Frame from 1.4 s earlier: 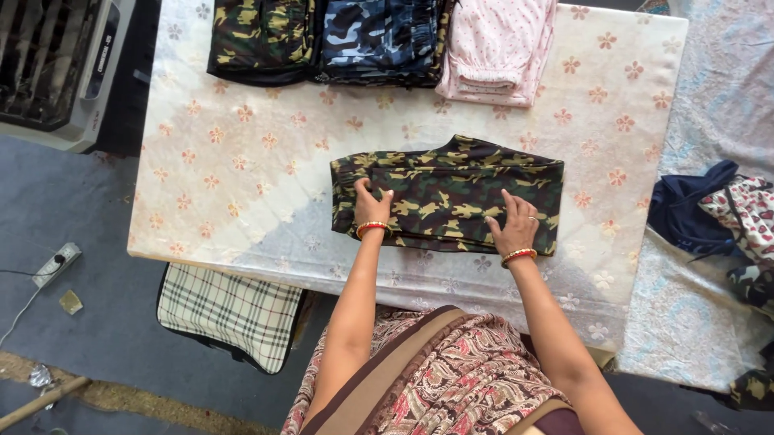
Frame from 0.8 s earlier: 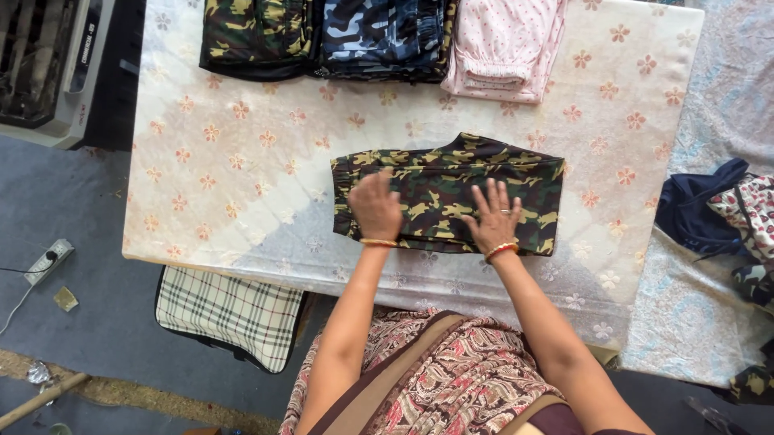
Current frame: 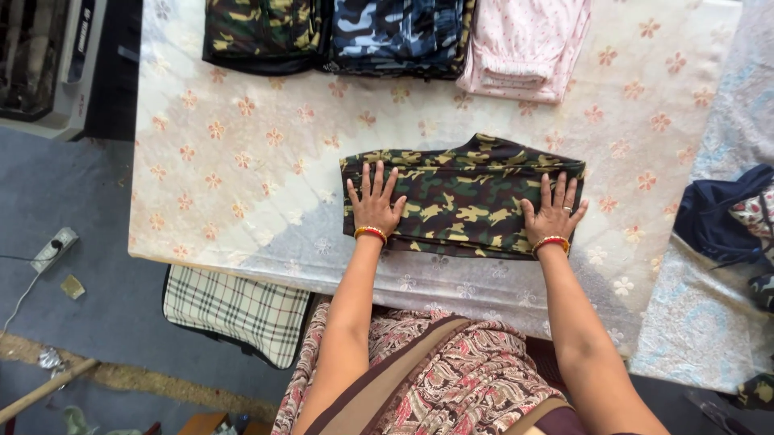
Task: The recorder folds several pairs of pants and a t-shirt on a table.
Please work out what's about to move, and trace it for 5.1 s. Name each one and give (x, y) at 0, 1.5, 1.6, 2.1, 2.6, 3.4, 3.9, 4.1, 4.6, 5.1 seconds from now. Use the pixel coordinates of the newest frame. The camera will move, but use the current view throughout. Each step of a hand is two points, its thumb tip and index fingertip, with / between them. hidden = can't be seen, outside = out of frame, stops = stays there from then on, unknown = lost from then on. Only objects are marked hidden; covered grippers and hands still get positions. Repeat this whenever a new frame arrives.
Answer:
green camouflage pants: (463, 199) (392, 196) (393, 194) (395, 196) (441, 159) (433, 199) (439, 202) (441, 203) (438, 199) (432, 198)
left hand: (404, 196)/(395, 167) (351, 193)/(343, 187) (349, 191)/(338, 188) (359, 202)/(349, 194) (431, 220)/(458, 186) (429, 208)/(425, 179) (431, 181)/(426, 149) (433, 181)/(425, 147) (429, 180)/(422, 148) (401, 222)/(371, 208)
right hand: (522, 199)/(545, 173) (399, 226)/(399, 194) (399, 228)/(400, 196) (400, 231)/(401, 196) (492, 191)/(505, 169) (426, 221)/(433, 190) (446, 181)/(462, 147) (447, 182)/(468, 148) (447, 185)/(470, 148) (461, 224)/(490, 199)

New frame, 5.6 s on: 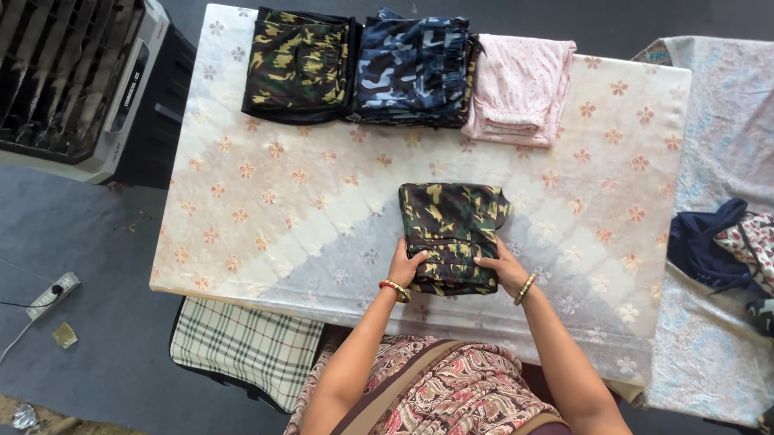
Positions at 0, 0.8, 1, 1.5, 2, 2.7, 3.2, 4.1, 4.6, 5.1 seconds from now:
green camouflage pants: (452, 237) (278, 102) (243, 46) (263, 45) (260, 33) (266, 54) stops
navy blue t-shirt: (704, 247) (704, 247) (704, 247) (704, 247) (704, 247) (704, 247) (704, 247) (642, 224) (633, 216) (753, 242)
left hand: (426, 250)/(415, 234) (274, 138)/(265, 122) (258, 97)/(240, 89) (310, 96)/(287, 106) (271, 47)/(264, 25) (293, 128)/(276, 103) (390, 254)/(386, 229) (427, 286)/(430, 268) (423, 286)/(424, 270) (440, 266)/(444, 248)
right hand: (475, 259)/(484, 231) (324, 128)/(323, 87) (296, 66)/(279, 23) (307, 36)/(292, 7) (279, 71)/(278, 31) (299, 142)/(292, 115) (525, 251)/(534, 236) (627, 237)/(634, 212) (647, 235)/(663, 229) outside

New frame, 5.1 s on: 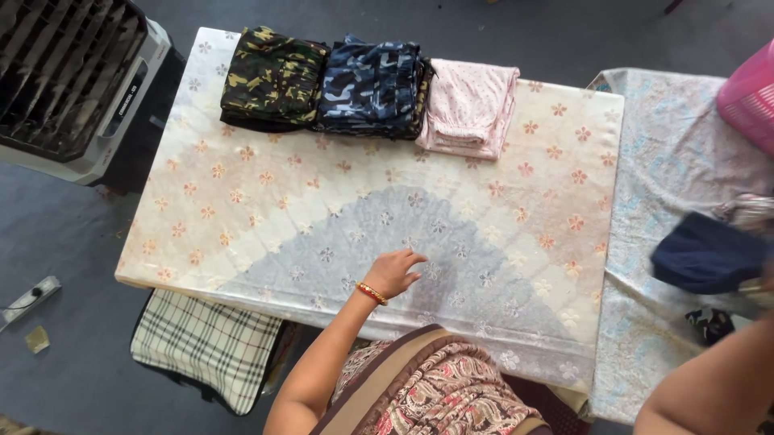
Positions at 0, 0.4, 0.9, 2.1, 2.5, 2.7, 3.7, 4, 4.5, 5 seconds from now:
navy blue t-shirt: (708, 256) (487, 315) (478, 237) (495, 123) (472, 227) (474, 237) (457, 261) (454, 262) (526, 256) (461, 228)
left hand: (420, 276)/(424, 260) (482, 299)/(495, 253) (345, 168)/(362, 170) (293, 68)/(304, 68) (328, 158)/(329, 159) (328, 165)/(330, 169) (383, 268)/(378, 249) (371, 267)/(371, 264) (434, 312)/(449, 287) (382, 309)/(387, 303)
right hand: (720, 211)/(715, 221) (470, 294)/(486, 282) (442, 270)/(443, 255) (650, 240)/(653, 237) (517, 286)/(522, 270) (468, 312)/(472, 298) (463, 200)/(468, 186) (469, 185)/(483, 171) (584, 167)/(624, 146) (344, 276)/(333, 258)

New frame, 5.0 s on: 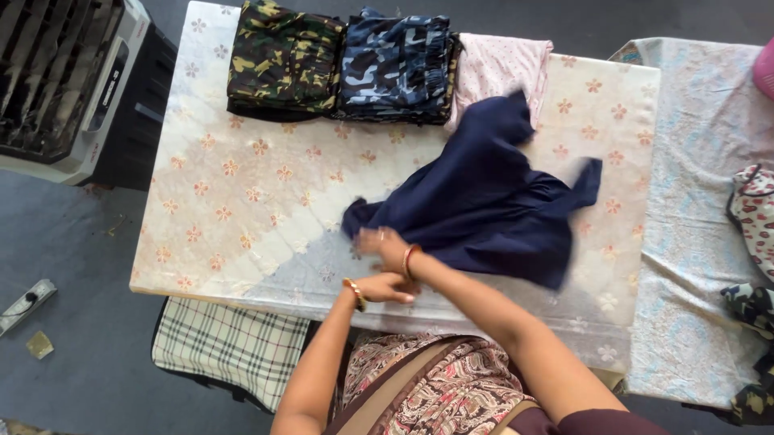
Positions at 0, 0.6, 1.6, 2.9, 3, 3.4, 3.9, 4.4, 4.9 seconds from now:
navy blue t-shirt: (484, 208) (459, 203) (470, 219) (466, 175) (462, 177) (459, 184) (463, 202) (467, 201) (459, 197)
left hand: (413, 301)/(416, 293) (393, 199)/(382, 183) (412, 162)/(395, 141) (369, 215)/(337, 188) (358, 227)/(330, 215) (326, 215)/(314, 209) (322, 251)/(316, 251) (341, 262)/(333, 276) (348, 249)/(338, 256)
right hand: (370, 268)/(357, 250) (532, 230)/(571, 214) (572, 180)/(588, 174) (554, 233)/(578, 220) (550, 252)/(581, 241) (563, 260)/(582, 246) (572, 280)/(582, 265) (579, 279)/(586, 268) (535, 256)/(543, 242)

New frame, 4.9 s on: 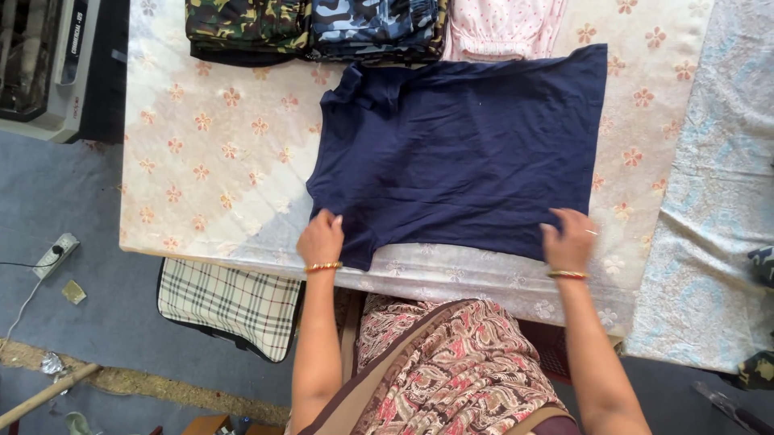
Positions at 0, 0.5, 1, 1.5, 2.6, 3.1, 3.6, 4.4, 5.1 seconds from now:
navy blue t-shirt: (460, 160) (461, 163) (463, 164) (457, 164) (466, 162) (467, 171) (466, 187) (442, 175) (419, 165)
left hand: (340, 217)/(331, 224) (314, 170)/(306, 169) (362, 202)/(344, 173) (389, 172)/(382, 142) (348, 106)/(329, 82) (362, 92)/(364, 84) (381, 152)/(383, 145) (368, 134)/(358, 117) (342, 93)/(342, 82)
right hand: (544, 226)/(554, 211) (482, 206)/(495, 177) (515, 215)/(533, 187) (508, 179)/(523, 150) (593, 110)/(619, 88) (598, 99)/(598, 95) (582, 166)/(585, 149) (407, 64)/(409, 62) (395, 72)/(400, 63)

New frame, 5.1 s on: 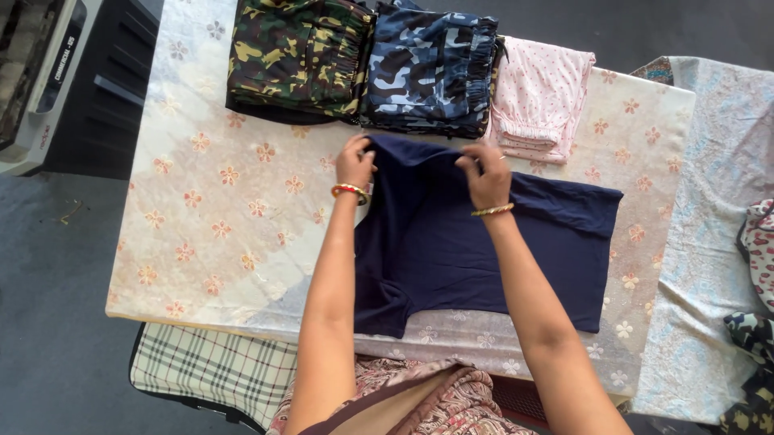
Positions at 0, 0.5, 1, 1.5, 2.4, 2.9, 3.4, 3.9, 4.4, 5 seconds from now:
navy blue t-shirt: (466, 238) (471, 241) (504, 255) (509, 262) (502, 258) (504, 261) (512, 260) (512, 256) (527, 262) (522, 262)
left hand: (374, 156)/(373, 144) (370, 170)/(364, 153) (415, 200)/(433, 189) (395, 207)/(400, 200) (407, 189)/(378, 152) (401, 211)/(397, 173) (478, 219)/(483, 186) (434, 203)/(425, 173) (420, 233)/(407, 230) (406, 252)/(386, 223)
right hand: (461, 155)/(468, 147) (492, 213)/(493, 210) (627, 244)/(628, 239) (640, 236)/(653, 233) (625, 237)/(636, 231) (629, 238)/(636, 222) (529, 231)/(540, 204) (593, 218)/(614, 197) (479, 268)/(469, 250) (458, 268)/(442, 245)

